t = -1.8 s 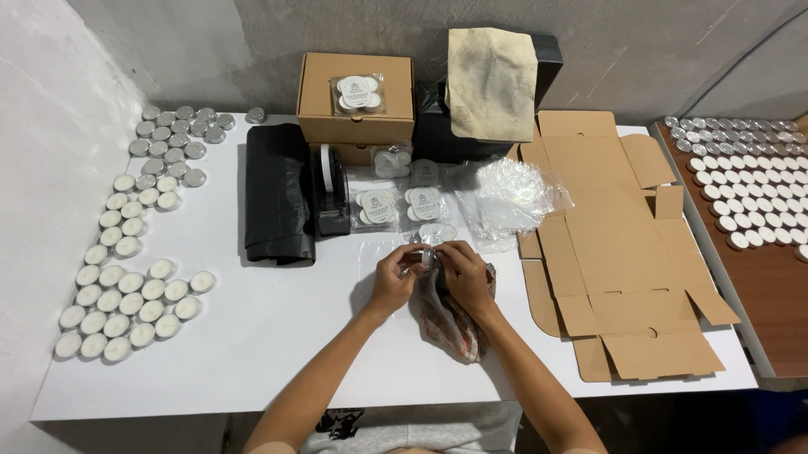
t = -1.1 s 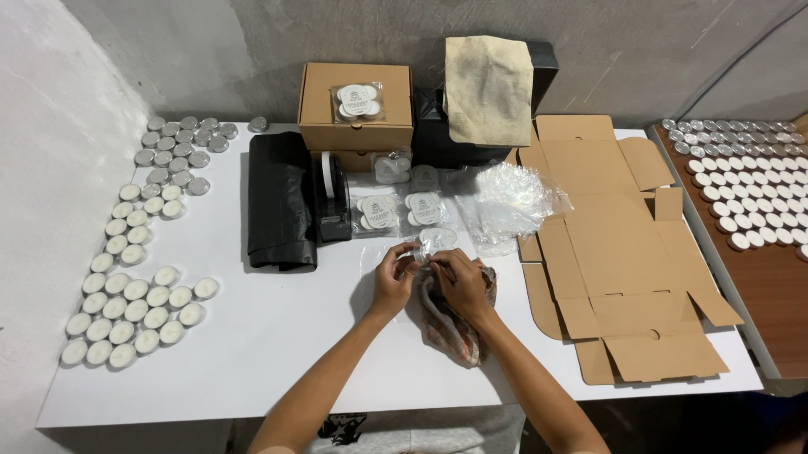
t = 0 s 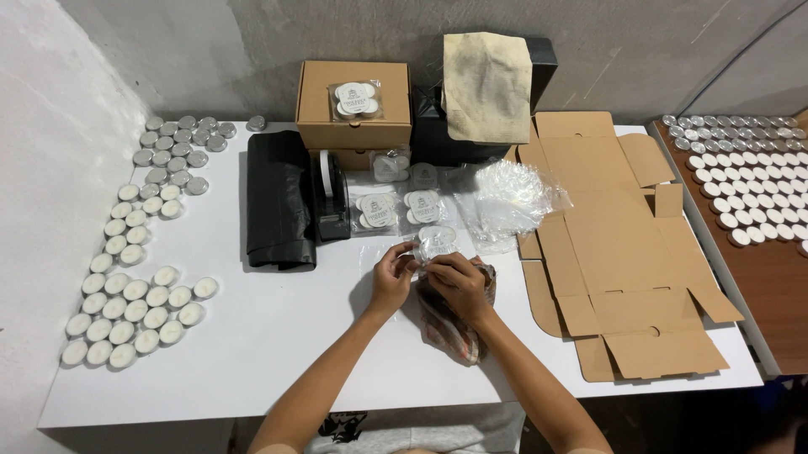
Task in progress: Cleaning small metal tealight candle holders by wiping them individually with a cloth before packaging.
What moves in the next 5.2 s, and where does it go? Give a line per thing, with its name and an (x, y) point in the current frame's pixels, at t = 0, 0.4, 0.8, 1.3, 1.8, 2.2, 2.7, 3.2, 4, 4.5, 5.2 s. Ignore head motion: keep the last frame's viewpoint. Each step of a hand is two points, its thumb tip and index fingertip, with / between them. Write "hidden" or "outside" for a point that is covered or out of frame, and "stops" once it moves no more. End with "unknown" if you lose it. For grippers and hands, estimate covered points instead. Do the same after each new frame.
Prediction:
right hand: (425, 266)/(424, 265) (430, 260)/(431, 255) (436, 256)/(430, 254) (436, 256)/(430, 252) (436, 257)/(431, 254) (436, 254)/(432, 252) (431, 264)/(427, 260) (435, 254)/(432, 251) (432, 258)/(429, 254) (430, 264)/(429, 261) (439, 254)/(431, 257)

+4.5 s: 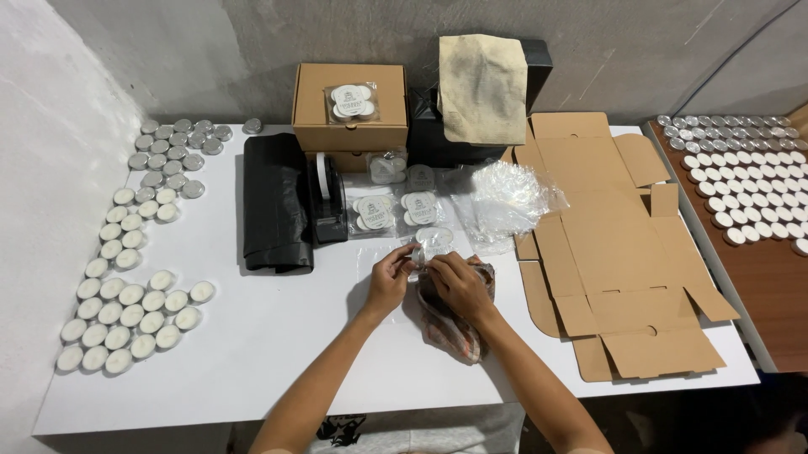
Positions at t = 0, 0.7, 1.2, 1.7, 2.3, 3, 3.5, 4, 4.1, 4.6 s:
left hand: (415, 259)/(418, 244) (421, 265)/(424, 252) (427, 270)/(427, 246) (422, 263)/(421, 246) (420, 261)/(419, 247) (426, 271)/(426, 248) (420, 262)/(421, 245) (426, 271)/(431, 255) (426, 270)/(431, 252) (423, 266)/(423, 248)
right hand: (428, 266)/(427, 262) (436, 256)/(429, 259) (439, 250)/(432, 253) (433, 256)/(430, 256) (428, 262)/(426, 260) (436, 260)/(431, 258) (423, 273)/(425, 268) (441, 252)/(435, 251) (443, 253)/(434, 253) (437, 259)/(433, 258)

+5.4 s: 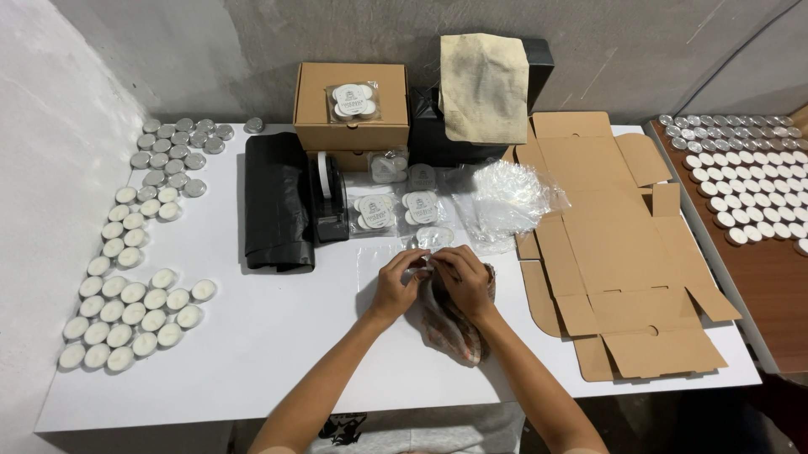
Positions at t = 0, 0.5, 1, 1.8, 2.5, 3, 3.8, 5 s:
white tealight in metal cup: (427, 262) (423, 259) (427, 265) (422, 257) (431, 267) (426, 263) (427, 264) (404, 249)
left hand: (427, 268)/(427, 251) (421, 263)/(424, 248) (424, 268)/(429, 253) (419, 261)/(421, 246) (429, 272)/(432, 256) (426, 268)/(427, 252) (425, 269)/(430, 254) (405, 255)/(406, 234)
right hand: (433, 256)/(432, 254) (434, 257)/(425, 251) (439, 256)/(428, 259) (429, 272)/(427, 266) (443, 257)/(443, 254) (434, 260)/(432, 256) (438, 257)/(435, 254) (433, 320)/(447, 260)

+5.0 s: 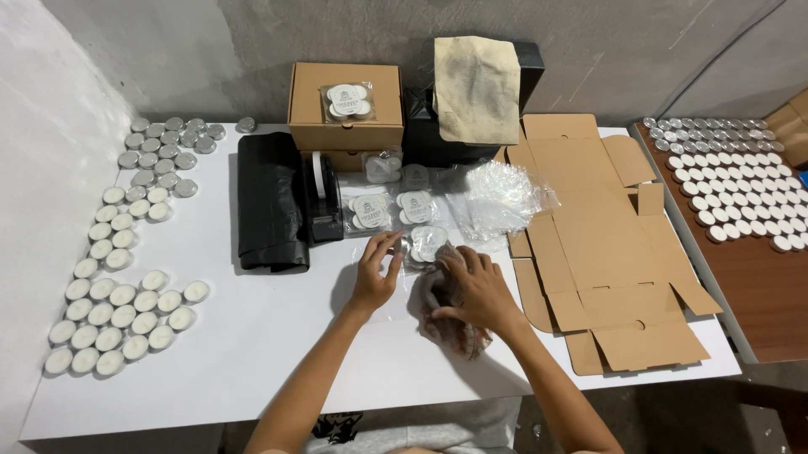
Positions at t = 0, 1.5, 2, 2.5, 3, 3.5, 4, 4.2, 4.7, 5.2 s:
plaid wiping cloth: (454, 318) (527, 281) stops
white tealight in metal cup: (400, 247) (393, 305) (389, 309) (384, 297) (382, 264) stops
left hand: (400, 253)/(402, 232) (368, 300)/(368, 297) (357, 298)/(363, 286) (372, 288)/(368, 284) (366, 297)/(367, 292) (362, 301)/(366, 297) (363, 291)/(362, 292) (362, 301)/(359, 270) (376, 303)/(354, 265) (375, 315)/(361, 265)
right hand: (429, 317)/(442, 258) (395, 311)/(389, 288) (390, 316)/(385, 295) (385, 307)/(384, 296) (383, 309)/(386, 287) (378, 319)/(385, 284) (382, 312)/(393, 301) (382, 306)/(384, 280) (379, 306)/(379, 277) (376, 310)/(383, 284)

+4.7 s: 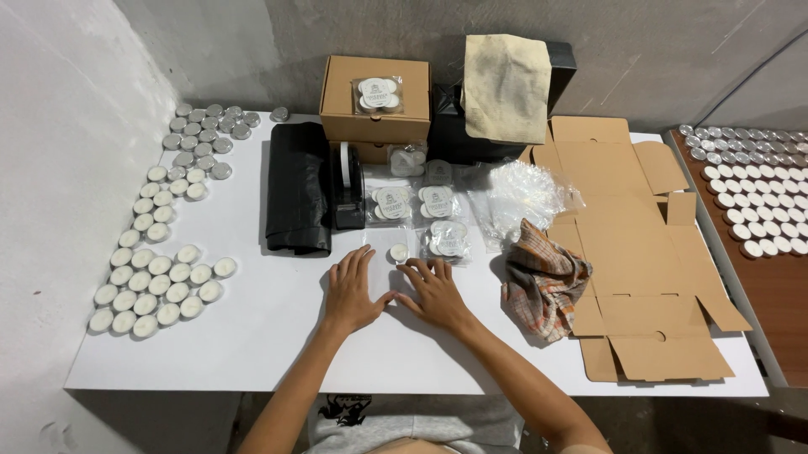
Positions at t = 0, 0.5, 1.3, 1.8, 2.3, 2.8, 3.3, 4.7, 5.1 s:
plaid wiping cloth: (544, 281) (544, 281) (544, 281) (544, 281) (544, 281) (544, 281) (537, 295) (480, 297) (479, 298)
white tealight in metal cup: (225, 269) (225, 269) (225, 269) (225, 269) (241, 260) (284, 269) (381, 243) (469, 250) (463, 240)
left hand: (394, 292)/(375, 253) (392, 303)/(381, 254) (394, 300)/(378, 254) (306, 265)/(296, 248) (257, 274)/(252, 259) (290, 278)/(285, 266) (389, 256)/(383, 235) (468, 255)/(471, 239) (463, 249)/(463, 230)
right hand: (396, 295)/(398, 267) (393, 299)/(401, 274) (396, 294)/(401, 254) (396, 292)/(406, 253) (396, 292)/(406, 252) (441, 267)/(442, 240) (532, 252)/(523, 234) (479, 244)/(475, 244) (470, 251)/(468, 247)

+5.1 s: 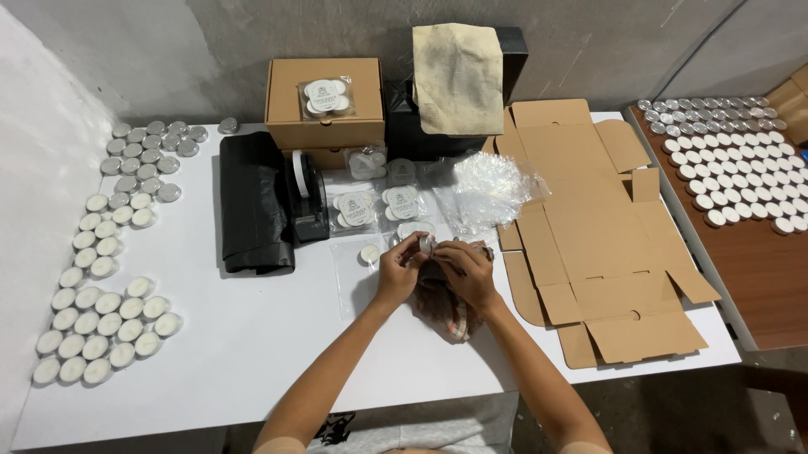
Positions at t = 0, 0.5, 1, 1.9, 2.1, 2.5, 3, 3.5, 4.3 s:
right hand: (436, 254)/(433, 250) (444, 245)/(435, 244) (434, 255)/(430, 256) (445, 244)/(434, 245) (449, 241)/(439, 243) (447, 241)/(439, 240) (435, 254)/(436, 246) (436, 249)/(437, 247) (446, 246)/(434, 249)

